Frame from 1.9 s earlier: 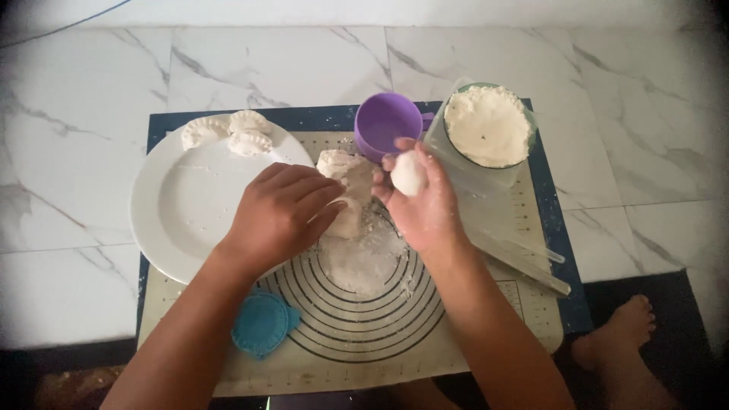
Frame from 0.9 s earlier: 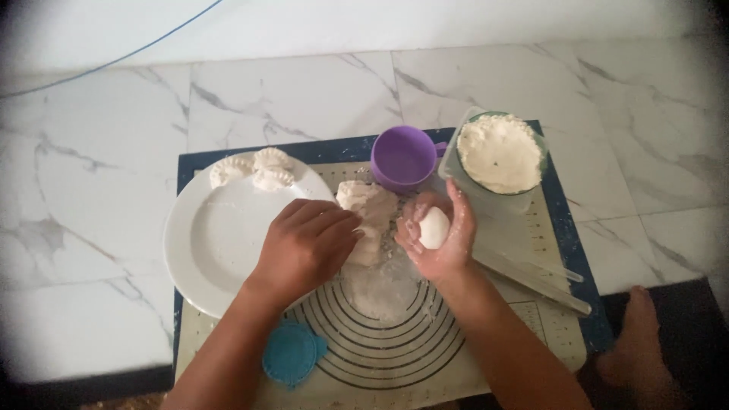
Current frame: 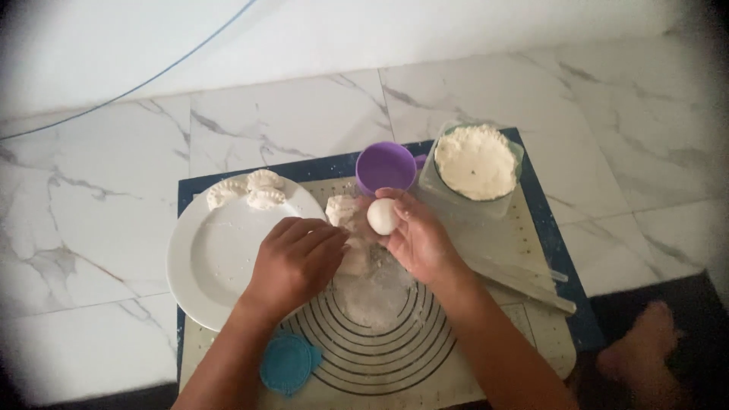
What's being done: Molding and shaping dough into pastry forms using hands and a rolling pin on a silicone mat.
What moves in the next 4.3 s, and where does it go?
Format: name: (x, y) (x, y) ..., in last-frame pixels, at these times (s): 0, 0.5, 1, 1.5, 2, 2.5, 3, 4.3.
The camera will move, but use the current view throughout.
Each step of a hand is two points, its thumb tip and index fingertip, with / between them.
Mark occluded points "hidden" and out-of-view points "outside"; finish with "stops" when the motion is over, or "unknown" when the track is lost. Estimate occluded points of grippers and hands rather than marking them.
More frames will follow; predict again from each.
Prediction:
small piece of white dough: (383, 216) (421, 231) (402, 221) (396, 216) (418, 235) (373, 229) (356, 234) (359, 220)
left hand: (341, 242)/(349, 237) (333, 232)/(335, 222) (336, 237)/(343, 226) (332, 232)/(339, 228) (337, 228)/(343, 226) (359, 242)/(350, 203) (362, 250)/(359, 221) (363, 236)/(348, 205)
right hand: (397, 199)/(379, 192) (444, 177)/(423, 221) (410, 185)/(395, 201) (408, 186)/(385, 188) (434, 180)/(418, 230) (358, 256)/(366, 209) (345, 250)/(354, 219) (364, 233)/(368, 214)

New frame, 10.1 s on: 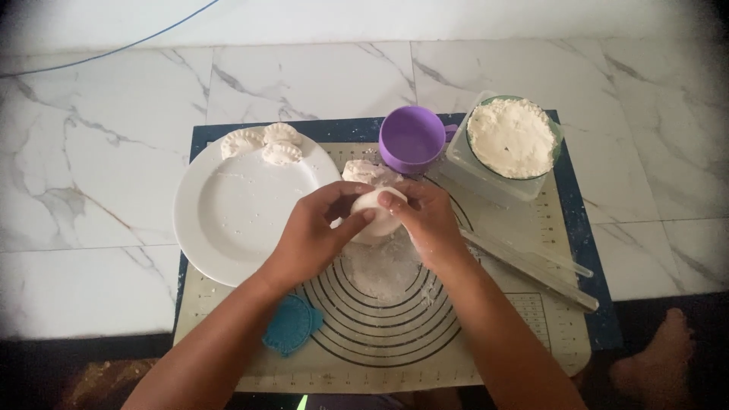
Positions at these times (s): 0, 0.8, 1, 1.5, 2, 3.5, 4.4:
small piece of white dough: (378, 211) (377, 212) (383, 206) (382, 208) (397, 192) (376, 208) (374, 205)
left hand: (373, 217)/(371, 192) (369, 212)/(365, 186) (374, 217)/(366, 188) (371, 212)/(357, 169) (336, 180)/(336, 161) (367, 206)/(366, 185) (373, 212)/(356, 183)
right hand: (377, 194)/(378, 200) (378, 193)/(379, 203) (381, 188)/(379, 195) (383, 185)/(382, 201) (394, 187)/(402, 157) (383, 202)/(384, 186) (382, 194)/(384, 178)

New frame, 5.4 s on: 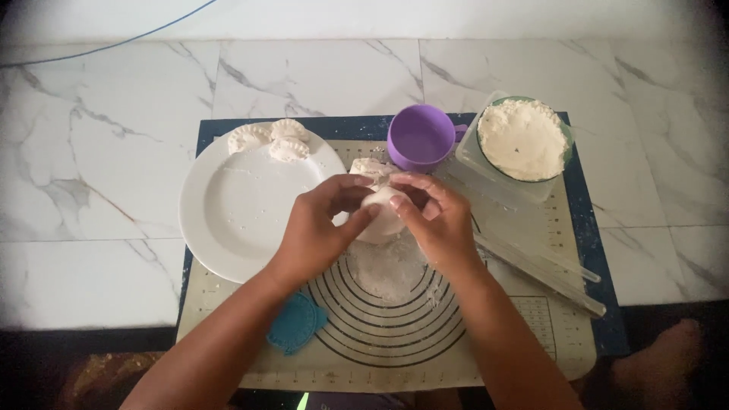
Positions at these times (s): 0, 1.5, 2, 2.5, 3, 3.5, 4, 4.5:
small piece of white dough: (385, 211) (390, 208) (413, 281) (425, 278) stops
metal rolling pin: (518, 264) (518, 264) (518, 264) (493, 249) (500, 259) (483, 258) (458, 261) (441, 259)
left hand: (376, 211)/(372, 185) (366, 191)/(356, 169) (353, 180)/(348, 162) (375, 216)/(375, 190) (393, 286)/(404, 230) (437, 243)/(444, 240) (402, 184)/(406, 177) (429, 275)/(429, 219)
right hand: (389, 198)/(391, 179) (390, 214)/(401, 186) (410, 285)/(418, 254) (497, 274)/(507, 245) (520, 284)/(519, 258) (500, 270)/(503, 241) (473, 270)/(469, 251) (450, 265)/(446, 249)

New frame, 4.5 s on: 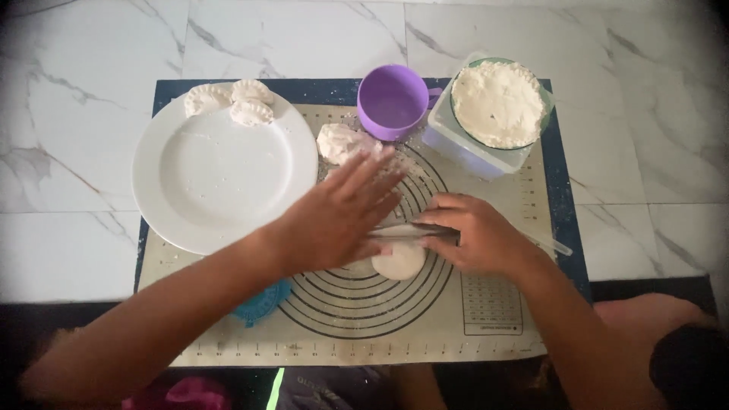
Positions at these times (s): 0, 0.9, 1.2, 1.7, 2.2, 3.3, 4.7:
metal rolling pin: (401, 232) (407, 247) (411, 256) (418, 273) (418, 301) (421, 306) (412, 233)
left hand: (395, 251)/(399, 193) (382, 284)/(396, 225) (383, 298)/(400, 237) (387, 332)/(398, 265) (385, 257)/(384, 232) (398, 255)/(390, 238) (389, 232)/(378, 212)
right hand: (419, 242)/(417, 226) (418, 240)/(417, 207) (418, 254)/(418, 219) (427, 281)/(424, 253) (427, 298)/(427, 287) (428, 303)/(425, 291) (431, 245)/(429, 226)

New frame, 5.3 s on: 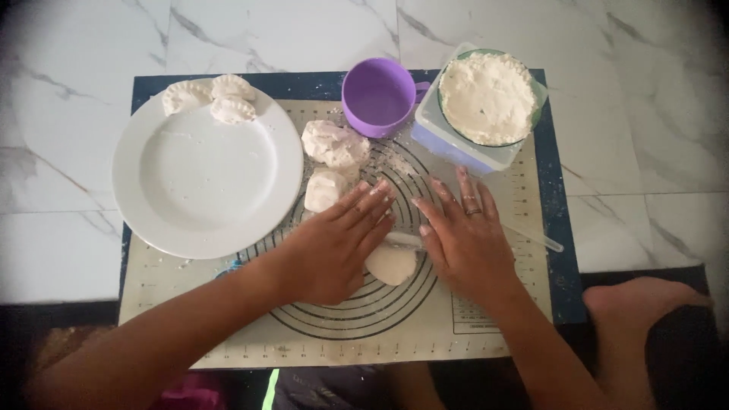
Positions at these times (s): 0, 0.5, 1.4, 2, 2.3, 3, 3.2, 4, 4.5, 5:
small piece of white dough: (392, 262) (392, 262) (398, 263) (395, 273) (406, 271) stops
metal rolling pin: (404, 239) (405, 255) (409, 295) (407, 313) (410, 323) (407, 241) (411, 251) (415, 291) (420, 315) (425, 317)
left hand: (360, 265)/(391, 216) (360, 294)/(397, 239) (385, 256)/(386, 228) (388, 265)/(382, 256) (376, 308)/(399, 283) (395, 259)/(389, 217) (394, 270)/(400, 224) (382, 350)/(400, 292) (397, 259)/(384, 240) (396, 263)/(384, 248)
right hand: (422, 226)/(415, 200) (419, 251)/(413, 216) (421, 302)/(422, 291) (420, 310)/(420, 313) (426, 324)/(424, 316) (419, 248)/(419, 225) (421, 228)/(417, 202) (422, 297)/(423, 268) (431, 324)/(432, 311) (435, 326)/(433, 312)

